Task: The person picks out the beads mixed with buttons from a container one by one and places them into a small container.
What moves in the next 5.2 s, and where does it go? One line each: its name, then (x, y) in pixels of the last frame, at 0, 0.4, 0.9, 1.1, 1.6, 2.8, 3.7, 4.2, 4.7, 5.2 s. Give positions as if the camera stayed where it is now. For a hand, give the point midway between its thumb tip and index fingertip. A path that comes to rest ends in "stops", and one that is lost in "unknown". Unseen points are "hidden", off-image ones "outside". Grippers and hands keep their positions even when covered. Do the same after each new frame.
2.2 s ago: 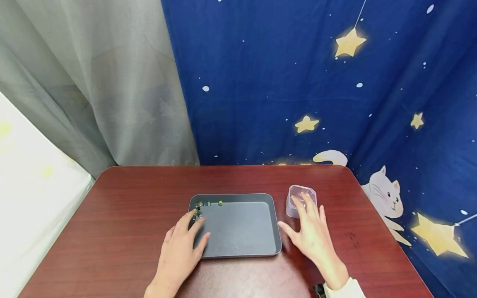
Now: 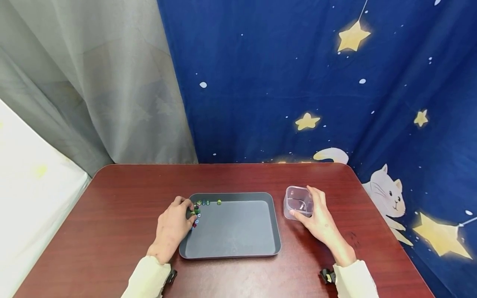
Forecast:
small green glass bead: (192, 213) (192, 213) (192, 214) (193, 214) (197, 207) (228, 194) (244, 195) (250, 195) (259, 193) (263, 194)
left hand: (190, 215) (189, 219) (188, 218) (188, 218) (191, 208) (225, 198) (240, 197) (247, 196) (255, 196) (260, 196)

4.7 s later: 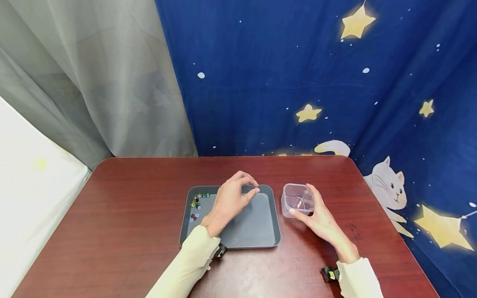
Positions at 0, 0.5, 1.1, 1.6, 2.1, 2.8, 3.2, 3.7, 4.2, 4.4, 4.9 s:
small green glass bead: (258, 187) (263, 187) (267, 187) (272, 187) (277, 188) (283, 190) (287, 192) (289, 194) (292, 195) (292, 197) (291, 200)
left hand: (254, 189) (259, 190) (263, 189) (268, 189) (273, 191) (280, 192) (283, 194) stops

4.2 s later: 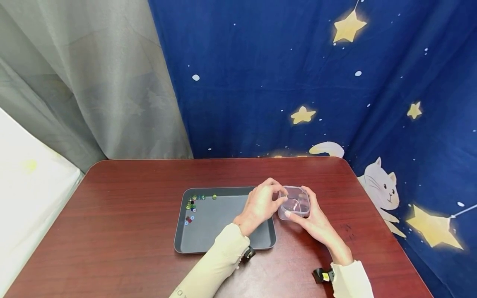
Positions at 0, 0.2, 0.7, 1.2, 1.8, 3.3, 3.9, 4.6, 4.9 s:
left hand: (283, 198) (283, 197) (280, 197) (274, 197) (258, 195) (235, 192) (229, 188) (225, 192) (223, 196)

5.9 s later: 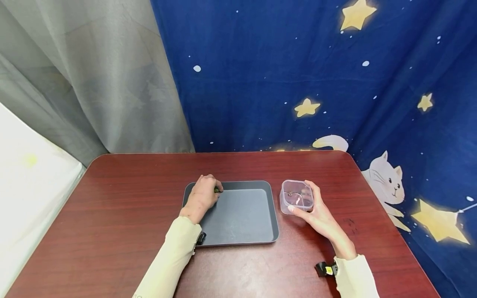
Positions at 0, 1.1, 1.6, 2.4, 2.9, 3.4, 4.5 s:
yellow-green glass bead: (217, 190) (214, 191) (216, 191) (222, 189) (228, 183) (239, 181) (252, 180)
left hand: (215, 194) (209, 191) (212, 192) (217, 192) (224, 186) (235, 183) (249, 182)

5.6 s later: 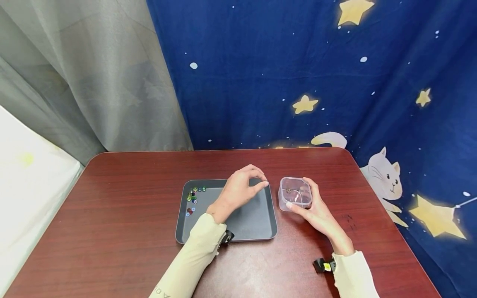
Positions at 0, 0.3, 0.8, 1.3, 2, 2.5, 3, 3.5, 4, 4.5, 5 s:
yellow-green glass bead: (267, 181) (270, 183) (276, 187) (280, 188) (285, 190) (286, 187) (288, 188) (290, 190) (289, 190) stops
left hand: (263, 184) (266, 185) (273, 189) (276, 191) (281, 191) (282, 190) (284, 191) (287, 192) (287, 193) (282, 190) (274, 189)

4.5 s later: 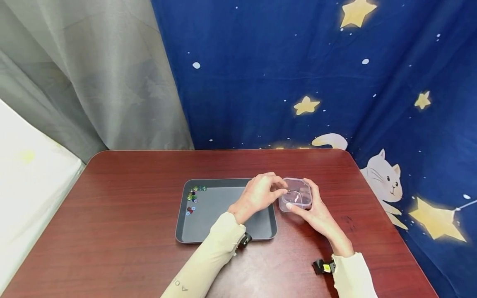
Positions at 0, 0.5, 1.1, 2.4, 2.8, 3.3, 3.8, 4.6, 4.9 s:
left hand: (283, 191) (275, 189) (256, 185) (229, 181) (220, 181) (216, 185) (212, 184) (197, 183) (193, 186)

